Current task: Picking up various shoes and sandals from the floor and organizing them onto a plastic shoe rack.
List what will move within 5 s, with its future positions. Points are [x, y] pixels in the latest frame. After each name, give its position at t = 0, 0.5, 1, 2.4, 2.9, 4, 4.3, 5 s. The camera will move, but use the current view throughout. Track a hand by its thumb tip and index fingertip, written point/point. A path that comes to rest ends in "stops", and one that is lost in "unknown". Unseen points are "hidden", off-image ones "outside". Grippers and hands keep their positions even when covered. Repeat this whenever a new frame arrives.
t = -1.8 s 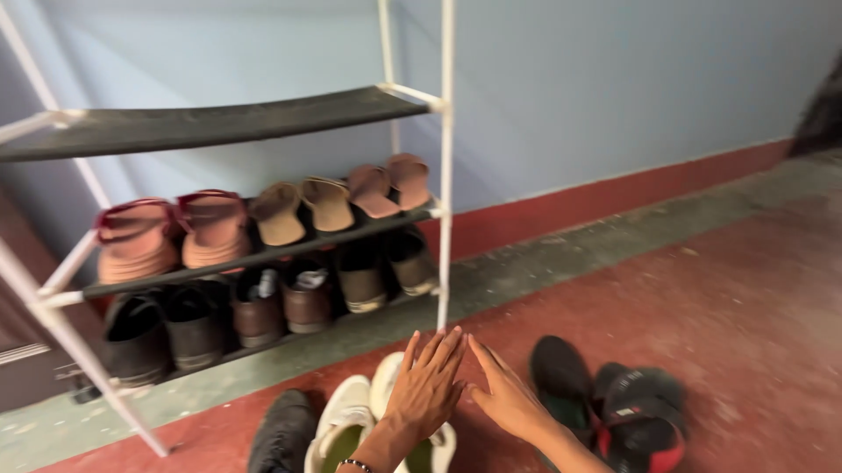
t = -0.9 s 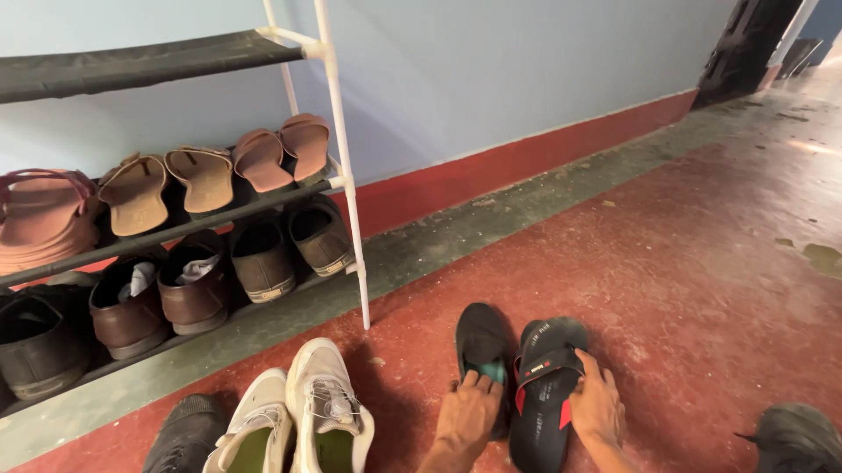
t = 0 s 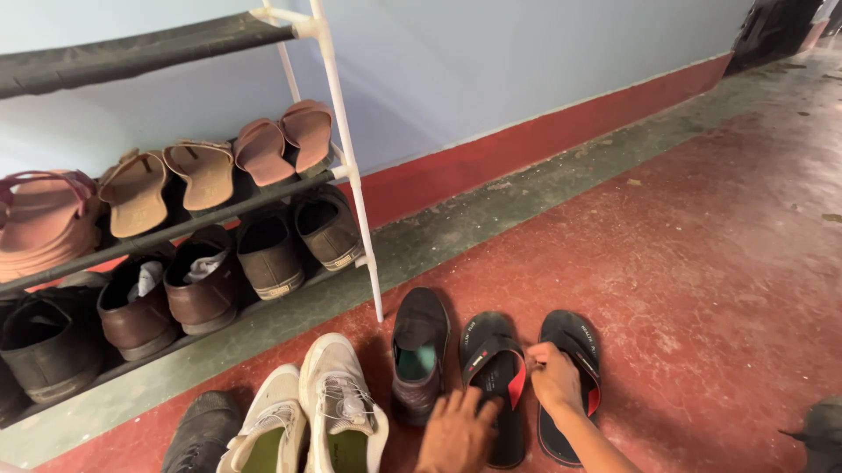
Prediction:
black flip-flop with red straps: [495, 384] [488, 380] [489, 380] [428, 297] [241, 234] [198, 140] [212, 127] [229, 143]
black flip-flop with red straps: [570, 381] [556, 389] [551, 385] [494, 288] [350, 219] [287, 127] [291, 121] [292, 121]
left hand: [493, 436]/[497, 398] [509, 448]/[501, 387] [512, 442]/[474, 380] [434, 325]/[421, 321] [288, 310]/[235, 244] [235, 164]/[178, 136] [242, 157]/[191, 127] [252, 191]/[207, 147]
right hand: [538, 369]/[532, 347] [535, 393]/[527, 368] [535, 415]/[556, 368] [468, 342]/[485, 312] [339, 269]/[360, 215] [280, 124]/[304, 101] [284, 124]/[307, 99] [273, 142]/[288, 108]

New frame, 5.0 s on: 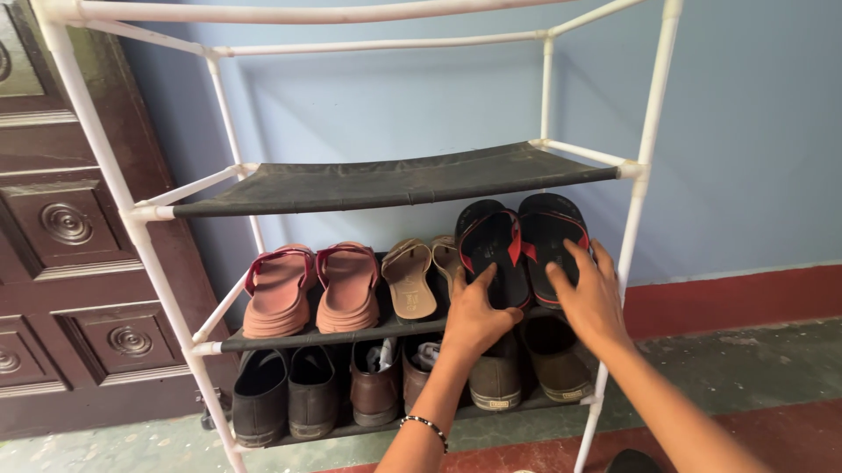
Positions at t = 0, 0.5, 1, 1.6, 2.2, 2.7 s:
left hand: [522, 315]/[488, 263] [525, 314]/[491, 265] [523, 357]/[507, 295] [501, 468]/[501, 399] outside outside
right hand: [549, 270]/[568, 240] [540, 307]/[564, 249] [534, 348]/[563, 282] [512, 462]/[519, 387] outside outside

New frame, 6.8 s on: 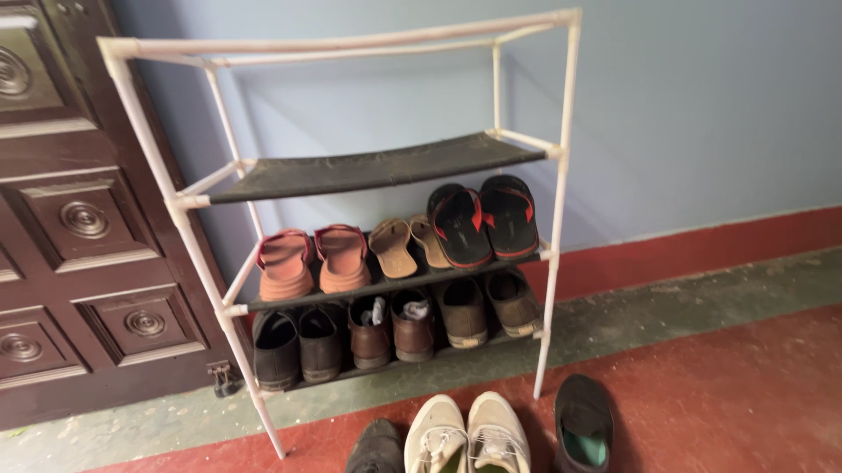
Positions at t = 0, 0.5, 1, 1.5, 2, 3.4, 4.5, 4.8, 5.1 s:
white sneaker: hidden hidden [375, 238] [239, 147] [243, 150] [234, 158] stops
white sneaker: hidden hidden [477, 217] [318, 145] [312, 150] [302, 156] stops

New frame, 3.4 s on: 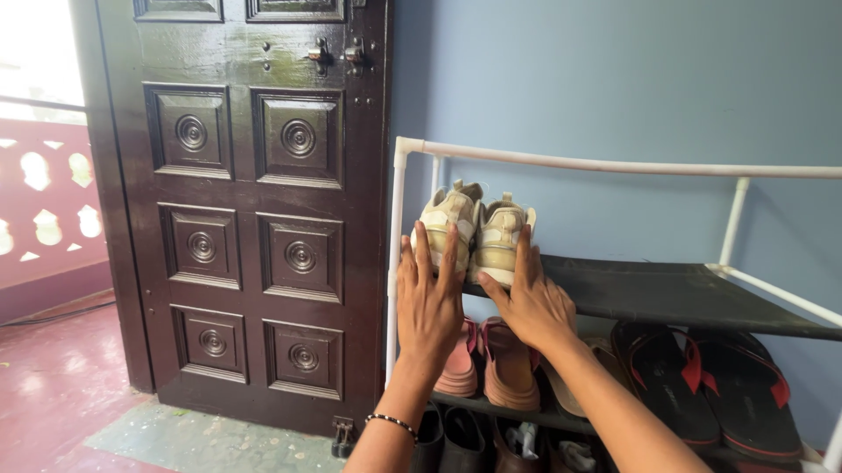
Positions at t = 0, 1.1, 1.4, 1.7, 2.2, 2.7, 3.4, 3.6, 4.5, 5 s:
left hand: [456, 271]/[450, 226] [477, 321]/[470, 273] [508, 387]/[504, 332] outside/[551, 431] unknown
right hand: [480, 276]/[526, 224] [482, 322]/[516, 265] [502, 385]/[536, 332] outside/[551, 439] outside outside outside outside outside unknown

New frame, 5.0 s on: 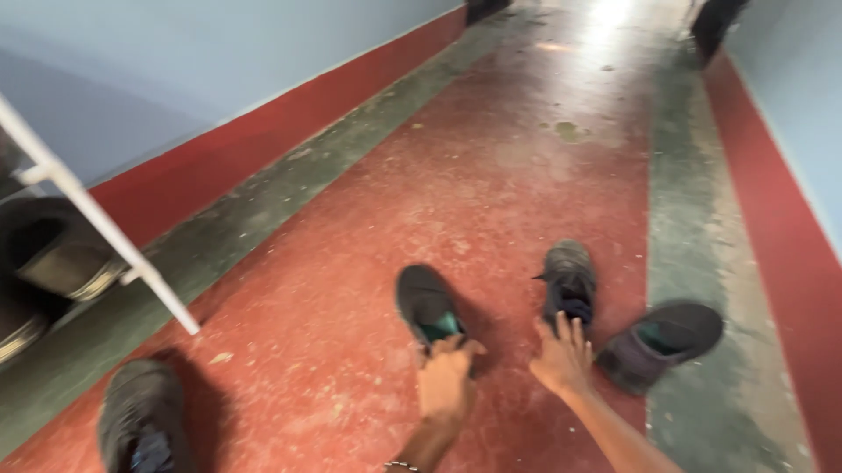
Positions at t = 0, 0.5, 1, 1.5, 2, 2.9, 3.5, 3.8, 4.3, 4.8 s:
dark slip-on shoe with teal insole: [433, 317] [525, 318] [529, 329] [529, 329] [524, 328] [516, 328] [485, 334] [445, 308] [241, 168] hidden
dark slip-on shoe with teal insole: [660, 344] [660, 344] [657, 326] [656, 323] [495, 263] [452, 324] [428, 333] [386, 318] [94, 204] hidden
left hand: [460, 372]/[475, 350] [566, 372]/[571, 360] [591, 385]/[601, 334] [618, 385]/[622, 308] [513, 320]/[496, 283] [489, 385]/[461, 351] [456, 391]/[427, 357] [421, 382]/[389, 364] [202, 312]/[140, 301] unknown
right hand: [526, 359]/[536, 316] [571, 367]/[580, 331] [600, 365]/[616, 342] [642, 331]/[650, 323] [505, 314]/[505, 309] [518, 373]/[530, 358] [479, 385]/[497, 364] [448, 368]/[468, 352] [271, 285]/[291, 254] outside

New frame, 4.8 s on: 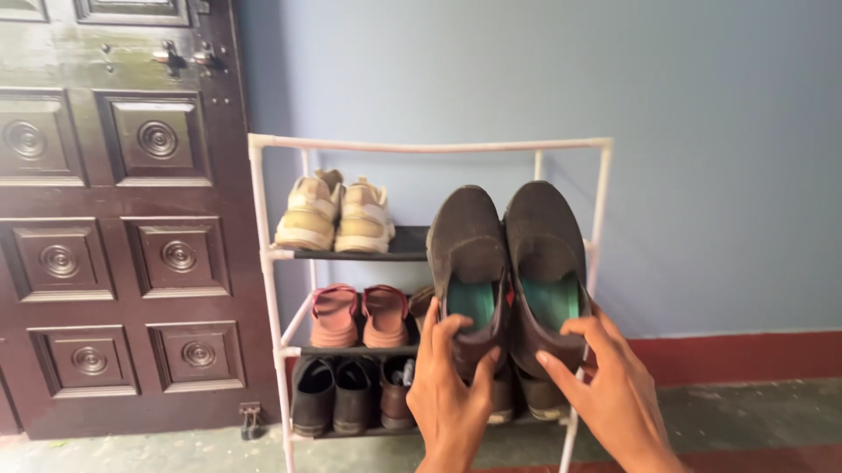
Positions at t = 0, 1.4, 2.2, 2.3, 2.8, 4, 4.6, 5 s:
dark slip-on shoe with teal insole: [547, 279] [465, 233] [466, 227] [461, 232] [461, 232] [461, 232] hidden hidden
dark slip-on shoe with teal insole: [468, 279] [419, 220] [422, 216] [414, 227] [414, 227] [414, 227] hidden hidden
left hand: [493, 354]/[462, 321] [438, 236]/[417, 211] [442, 265]/[429, 219] [445, 281]/[433, 238] [461, 438]/[458, 387] outside outside outside
right hand: [542, 357]/[569, 332] [463, 237]/[481, 211] [461, 254]/[484, 219] [459, 272]/[481, 236] [465, 433]/[467, 383] outside outside outside

